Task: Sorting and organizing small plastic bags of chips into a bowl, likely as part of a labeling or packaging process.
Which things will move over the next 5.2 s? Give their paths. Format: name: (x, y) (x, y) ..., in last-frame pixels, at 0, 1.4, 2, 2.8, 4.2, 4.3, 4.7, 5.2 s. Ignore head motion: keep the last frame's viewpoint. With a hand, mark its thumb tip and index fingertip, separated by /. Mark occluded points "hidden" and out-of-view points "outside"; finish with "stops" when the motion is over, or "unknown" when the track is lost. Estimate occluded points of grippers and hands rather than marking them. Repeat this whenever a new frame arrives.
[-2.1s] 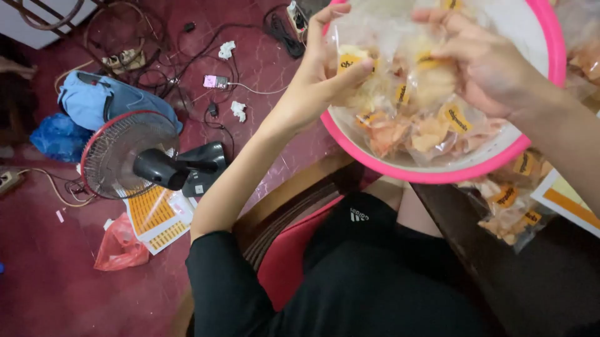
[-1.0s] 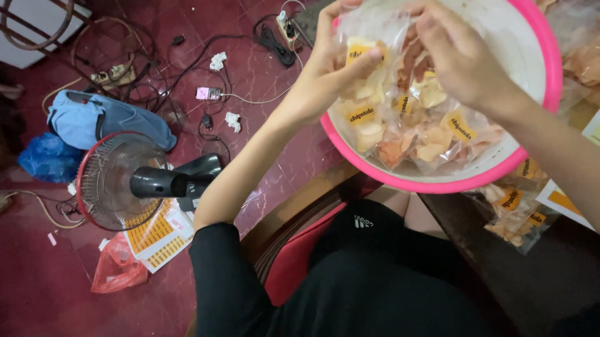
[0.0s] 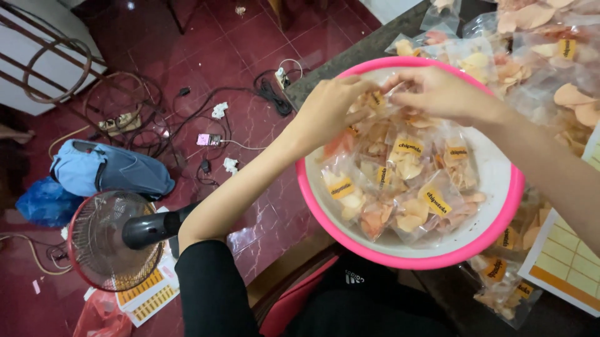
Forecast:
clear bag of yellow chips with orange label: (344, 195) (343, 191) (359, 203) (361, 202) (367, 186) stops
small labeled bag of golden chips: hidden hidden hidden hidden (526, 302) (525, 306) outside outside
small labeled bag of peach chips: hidden hidden hidden hidden hidden hidden (523, 313) outside
left hand: (368, 114)/(375, 90) (324, 182)/(343, 171) (338, 183)/(366, 160) (364, 206)/(358, 182) (503, 290)/(540, 281) (505, 293)/(543, 285) (502, 308)/(538, 305) (507, 316)/(528, 314)
right hand: (393, 101)/(384, 97) (354, 200)/(360, 191) (385, 191)/(384, 197) (374, 195)/(383, 177) (540, 318)/(531, 323) (536, 320)/(532, 332) outside outside

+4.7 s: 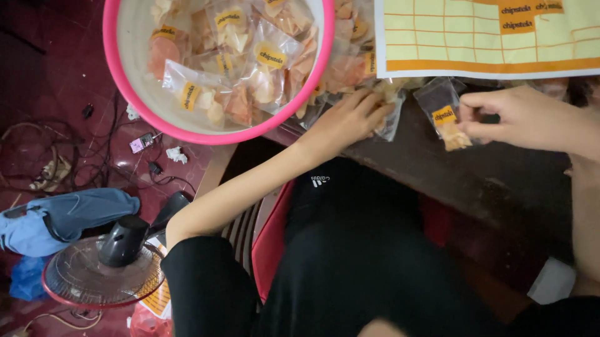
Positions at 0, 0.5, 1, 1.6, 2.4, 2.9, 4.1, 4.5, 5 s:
small labeled bag of golden chips: (447, 118) (459, 121) (431, 126) (427, 121) (413, 105) (446, 84) outside outside outside
small labeled bag of peach chips: (386, 114) (375, 160) (375, 166) (372, 153) (402, 108) (463, 99) outside outside outside
left hand: (373, 123)/(391, 99) (381, 126)/(394, 113) (397, 139)/(385, 130) (395, 104)/(383, 120) (401, 59)/(397, 77) (409, 77)/(420, 56) outside outside (236, 14)/outside
right hand: (472, 130)/(478, 136) (486, 130)/(494, 133) (459, 138)/(460, 142) (447, 146)/(453, 141) (388, 135)/(424, 91) (448, 108)/(476, 65) outside outside outside

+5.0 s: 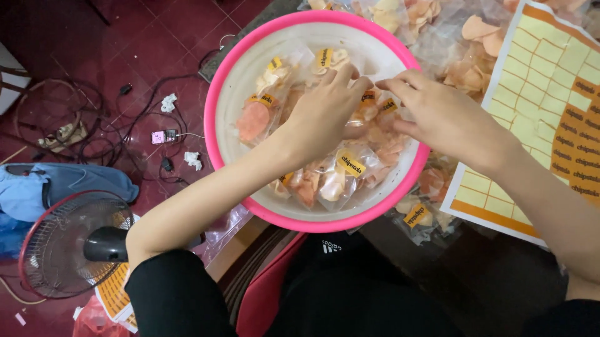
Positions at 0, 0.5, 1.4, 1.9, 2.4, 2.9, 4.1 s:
small labeled bag of peach chips: (384, 114) (381, 121) (386, 145) hidden hidden hidden hidden
small labeled bag of cream chips: (416, 216) (416, 216) (416, 216) (416, 215) (416, 214) (433, 246) (477, 278)
left hand: (360, 130)/(366, 89) (376, 126)/(362, 85) (371, 127)/(382, 89) (446, 216)/(476, 203) (379, 230)/(398, 206) (395, 243)/(423, 223) (436, 270)/(474, 254)
right hand: (398, 125)/(385, 85) (393, 137)/(381, 90) (400, 134)/(390, 103) (399, 267)/(391, 217) (415, 242)/(417, 213) (465, 279)/(444, 245) (466, 298)/(479, 240)

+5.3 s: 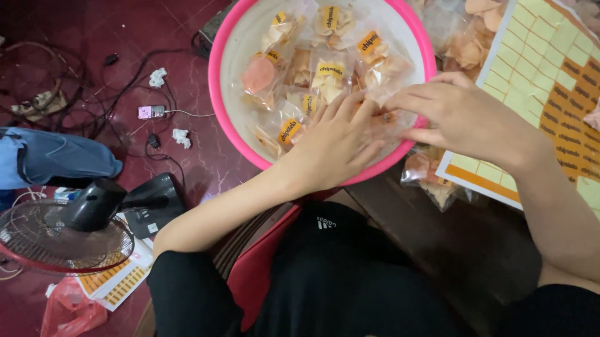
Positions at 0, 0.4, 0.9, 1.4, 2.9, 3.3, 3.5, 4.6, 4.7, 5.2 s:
small labeled bag of cream chips: (386, 124) (373, 125) (372, 126) (356, 126) hidden hidden hidden hidden hidden hidden
left hand: (380, 145)/(373, 107) (368, 145)/(368, 116) (374, 140)/(369, 111) (468, 213)/(495, 162) outside outside outside outside outside outside
right hand: (404, 136)/(390, 105) (400, 127)/(381, 108) (399, 127)/(386, 99) (424, 112)/(399, 105) outside outside outside outside outside outside

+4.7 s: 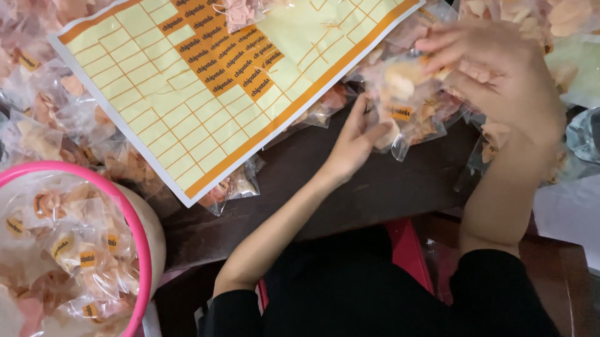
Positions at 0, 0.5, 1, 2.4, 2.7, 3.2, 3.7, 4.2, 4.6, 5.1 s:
clear chip bag with chipstela sticker: (397, 118) (397, 131) (380, 116) (330, 161) (167, 296) outside outside outside outside outside
clear bag of light orange chips with sticker: (405, 77) (398, 104) (380, 103) (345, 172) (156, 298) outside outside outside outside outside
left hand: (387, 129)/(386, 95) (396, 119)/(392, 88) (383, 115)/(356, 71) (358, 168)/(298, 122) (206, 255)/(109, 229) outside outside outside outside outside
right hand: (444, 75)/(436, 73) (446, 98)/(414, 121) (410, 83)/(430, 58) (366, 105)/(369, 99) (220, 257)/(167, 206) outside outside outside outside outside

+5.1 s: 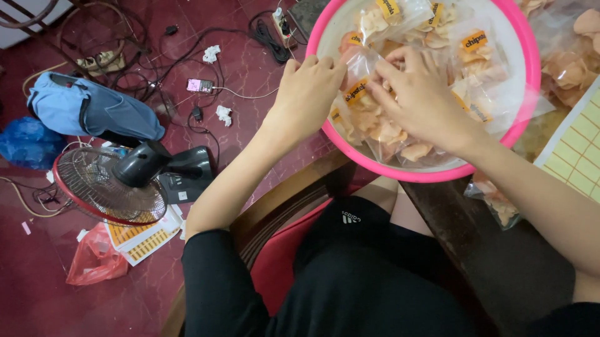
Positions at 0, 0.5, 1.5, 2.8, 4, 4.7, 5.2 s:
clear bag of light orange chips with sticker: (359, 89) (370, 51) (357, 62) (337, 32) stops
clear bag of pinkish chips: hidden hidden hidden hidden (573, 196) (570, 185) (593, 189)
left hand: (319, 91)/(335, 76) (324, 83)/(343, 42) (359, 104)/(362, 41) (572, 285)/outside (538, 201)/(588, 160) (538, 211)/(568, 172) (578, 217)/(591, 186)
right hand: (373, 87)/(380, 83) (387, 46)/(389, 58) (366, 70)/(378, 85) outside (561, 218)/(597, 187) (588, 206)/(593, 196) (553, 251)/(595, 215)

